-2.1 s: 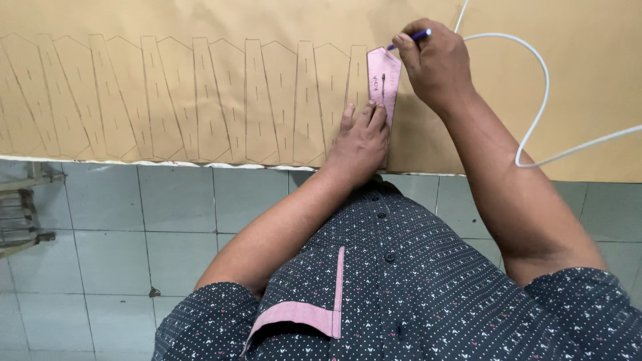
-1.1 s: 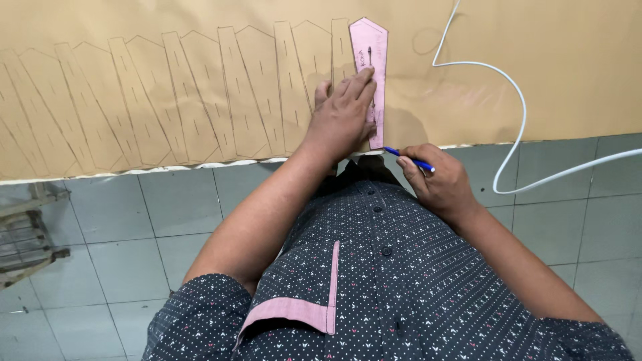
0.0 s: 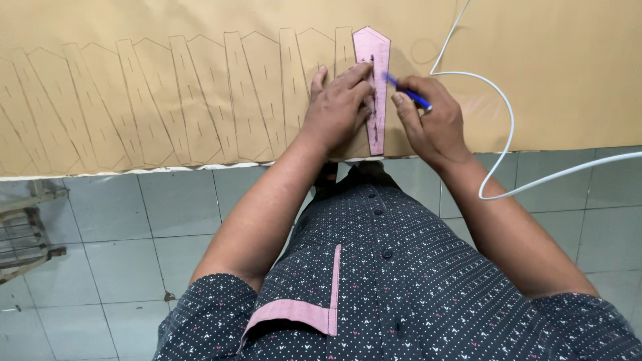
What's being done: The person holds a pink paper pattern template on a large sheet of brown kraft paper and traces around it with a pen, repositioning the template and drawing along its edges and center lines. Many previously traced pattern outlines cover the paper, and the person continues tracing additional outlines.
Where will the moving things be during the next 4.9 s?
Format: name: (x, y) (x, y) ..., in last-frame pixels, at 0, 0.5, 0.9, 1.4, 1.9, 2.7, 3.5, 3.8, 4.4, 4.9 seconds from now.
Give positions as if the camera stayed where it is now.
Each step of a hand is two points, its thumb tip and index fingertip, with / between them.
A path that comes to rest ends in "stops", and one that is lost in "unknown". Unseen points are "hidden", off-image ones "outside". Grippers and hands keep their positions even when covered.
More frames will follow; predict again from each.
pink paper pattern template: (375, 87) (374, 87) (374, 86) (374, 86) (375, 86) (373, 86) (346, 66) (354, 70) (370, 86) (396, 87)
blue pen: (408, 91) (396, 73) (395, 83) (400, 101) (395, 125) (404, 162) (486, 324) (402, 138) (421, 129) (427, 114)
left hand: (370, 106)/(370, 91) (366, 111)/(364, 96) (367, 109)/(365, 96) (369, 110)/(365, 96) (368, 110)/(366, 97) (368, 106)/(363, 95) (333, 102)/(317, 75) (333, 98)/(323, 77) (327, 96)/(326, 91) (372, 119)/(377, 83)
right hand: (398, 97)/(404, 84) (388, 77)/(392, 68) (384, 85)/(388, 79) (392, 100)/(396, 95) (386, 128)/(390, 123) (388, 160)/(389, 156) outside (386, 142)/(376, 139) (401, 125)/(390, 130) (400, 122)/(404, 122)

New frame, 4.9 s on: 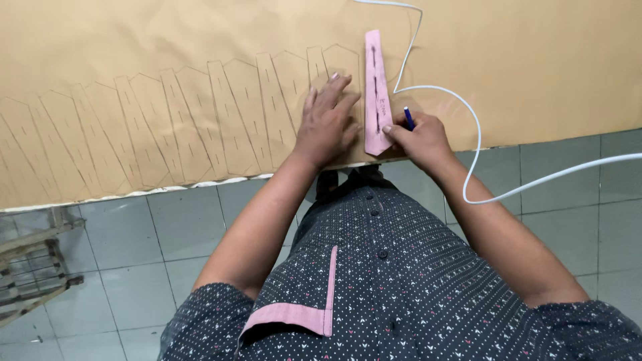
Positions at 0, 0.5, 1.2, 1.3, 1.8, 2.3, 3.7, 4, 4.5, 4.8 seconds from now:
pink paper pattern template: (377, 96) (373, 100) (372, 101) (372, 100) (372, 102) (373, 102) (374, 80) (378, 101) stops
blue pen: (409, 119) (406, 121) (407, 122) (407, 121) (404, 124) (400, 128) (377, 97) (377, 59) (383, 25) (398, 26)
left hand: (357, 128)/(358, 94) (362, 132)/(361, 97) (363, 133)/(363, 101) (362, 133)/(363, 100) (363, 134)/(364, 102) (362, 134)/(364, 103) (377, 151)/(372, 114) (371, 143)/(381, 126) (368, 143)/(378, 128) (367, 143)/(375, 129)
right hand: (384, 129)/(388, 129) (385, 131)/(393, 124) (386, 132)/(391, 124) (386, 132)/(392, 124) (386, 133)/(396, 125) (386, 134)/(394, 125) (363, 102)/(375, 95) (360, 67)/(372, 60) (370, 26)/(380, 24) (385, 26)/(394, 26)

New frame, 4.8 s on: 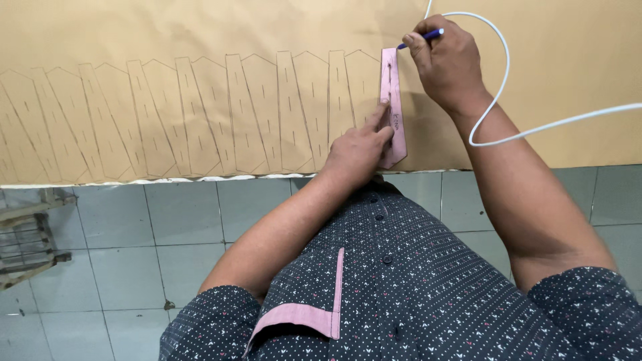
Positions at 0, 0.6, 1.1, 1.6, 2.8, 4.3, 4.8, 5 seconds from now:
pink paper pattern template: (392, 110) (390, 112) (388, 111) (389, 111) (391, 113) (385, 127) (398, 114) (422, 32)
blue pen: (421, 38) (431, 164) (410, 183) (399, 176) (412, 105) (384, 61) (401, 53) (460, 48)
left hand: (376, 151)/(385, 137) (375, 156)/(383, 116) (372, 154)/(381, 121) (380, 128)/(382, 122) (376, 133)/(375, 127) (376, 144)/(375, 104) (378, 140)/(372, 92) (373, 137)/(368, 94)
right hand: (408, 37)/(417, 38) (422, 162)/(426, 161) (401, 184)/(407, 178) (389, 179)/(394, 171) (401, 106)/(409, 100) (375, 73)/(403, 48) (386, 68)/(399, 60) (434, 49)/(444, 42)

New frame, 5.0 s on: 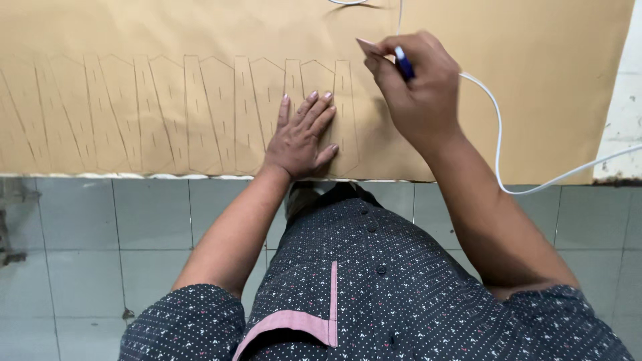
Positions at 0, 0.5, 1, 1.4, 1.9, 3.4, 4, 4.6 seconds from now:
pink paper pattern template: (369, 47) (371, 122) (368, 115) (368, 116) (368, 115) (367, 101) (371, 111) (372, 111)
blue pen: (403, 64) (402, 145) (392, 134) (389, 136) (388, 136) (371, 112) (371, 51) (387, 49)
left hand: (335, 148)/(332, 106) (334, 145)/(330, 104) (359, 147)/(356, 109) (359, 149)/(355, 111) (359, 148)/(358, 115) (369, 159)/(365, 129) (373, 154)/(373, 136) (369, 154)/(372, 137)
right hand: (381, 64)/(389, 58) (383, 154)/(391, 146) (370, 150)/(383, 144) (369, 151)/(383, 144) (368, 151)/(386, 122) (358, 115)/(369, 111) (357, 53)/(368, 51) (375, 47)/(383, 47)

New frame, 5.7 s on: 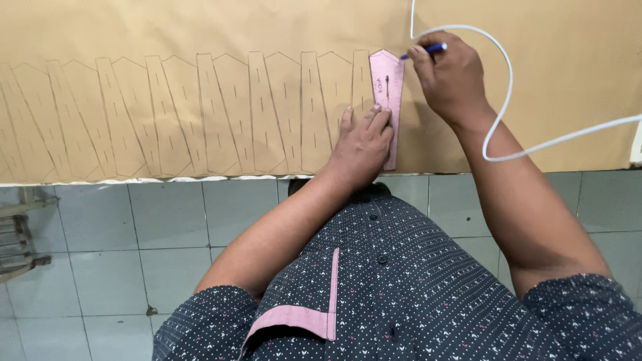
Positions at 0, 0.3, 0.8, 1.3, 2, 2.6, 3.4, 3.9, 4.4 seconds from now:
blue pen: (424, 51) (429, 70) (420, 181) (408, 181) (413, 156) (413, 132) (411, 95) (428, 116) (405, 144)
left hand: (383, 144)/(387, 131) (380, 146)/(385, 130) (381, 149)/(385, 122) (376, 125)/(384, 117) (378, 134)/(375, 121) (377, 133)/(374, 119) (379, 133)/(373, 125) (378, 133)/(373, 121) (387, 138)/(367, 119)
right hand: (416, 49)/(421, 51) (419, 67)/(426, 67) (412, 181)/(415, 177) (398, 184)/(403, 176) (404, 158)/(407, 154) (405, 136)/(408, 127) (402, 97)/(407, 88) (420, 108)/(417, 110) (397, 148)/(387, 146)

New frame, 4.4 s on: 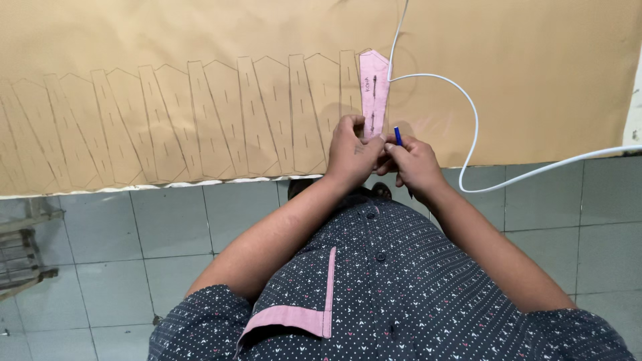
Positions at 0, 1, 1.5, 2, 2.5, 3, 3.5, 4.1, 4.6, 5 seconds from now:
pink paper pattern template: (374, 101) (395, 153) (401, 110) (400, 110) (400, 109) (399, 109) (398, 110) (399, 109) (400, 109) (404, 108)
blue pen: (399, 141) (429, 153) (431, 124) (425, 127) (427, 126) (426, 126) (425, 127) (422, 129) (424, 120) (412, 83)
left hand: (380, 136)/(359, 119) (368, 154)/(379, 132) (388, 139)/(391, 96) (388, 139)/(389, 99) (387, 139)/(389, 99) (387, 138)/(393, 106) (387, 140)/(392, 110) (387, 154)/(397, 114) (386, 152)/(395, 115) (399, 144)/(398, 108)
right hand: (390, 146)/(381, 144) (413, 165)/(409, 164) (409, 134)/(416, 132) (409, 133)/(417, 128) (409, 131)/(414, 129) (409, 131)/(415, 128) (409, 132)/(415, 128) (408, 134)/(417, 132) (411, 124)/(419, 121) (401, 82)/(407, 80)

